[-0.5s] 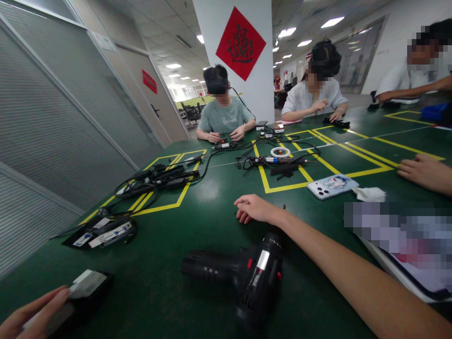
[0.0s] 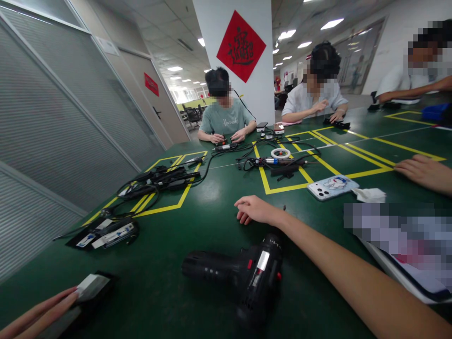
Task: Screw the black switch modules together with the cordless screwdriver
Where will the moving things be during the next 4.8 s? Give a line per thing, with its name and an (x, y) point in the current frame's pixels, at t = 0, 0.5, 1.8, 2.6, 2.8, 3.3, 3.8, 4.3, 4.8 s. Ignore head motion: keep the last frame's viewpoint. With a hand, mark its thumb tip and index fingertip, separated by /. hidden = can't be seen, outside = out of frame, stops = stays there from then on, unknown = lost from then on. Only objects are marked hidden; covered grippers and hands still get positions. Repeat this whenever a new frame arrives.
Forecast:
black cordless screwdriver: (245, 274) (245, 274) (245, 274) (245, 274) (245, 274) (245, 274) (245, 274) (257, 277) (288, 250)
black switch module with white blocks: hidden (132, 258) (236, 207) stops
right hand: (238, 207)/(234, 209) (239, 207)/(234, 208) (238, 206)/(241, 203) (237, 207)/(241, 203) (237, 207)/(241, 204) (238, 207)/(239, 204) (243, 191)/(244, 193) (255, 194)/(251, 191) unknown

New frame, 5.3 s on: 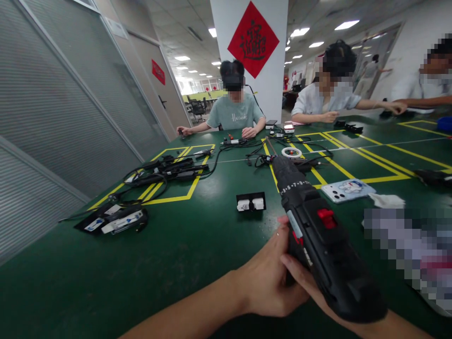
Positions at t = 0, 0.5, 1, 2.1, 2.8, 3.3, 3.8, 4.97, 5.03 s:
black cordless screwdriver: (321, 245) (331, 226) (330, 227) (328, 227) (325, 232) (322, 232) (322, 232) (299, 224) (302, 223)
black switch module with white blocks: (251, 202) (252, 202) (253, 195) (252, 194) (250, 193) hidden hidden (249, 189) (249, 188)
left hand: (311, 294)/(315, 236) (254, 208)/(253, 197) (256, 198)/(255, 192) (255, 198)/(255, 191) (252, 195)/(253, 189) unknown
right hand: (286, 265)/(281, 256) (312, 232)/(302, 226) (310, 230)/(300, 226) (310, 234)/(302, 237) (309, 241)/(299, 242) (307, 241)/(298, 245) (307, 240)/(298, 248) (290, 240)/(288, 241) (291, 239)/(290, 241)

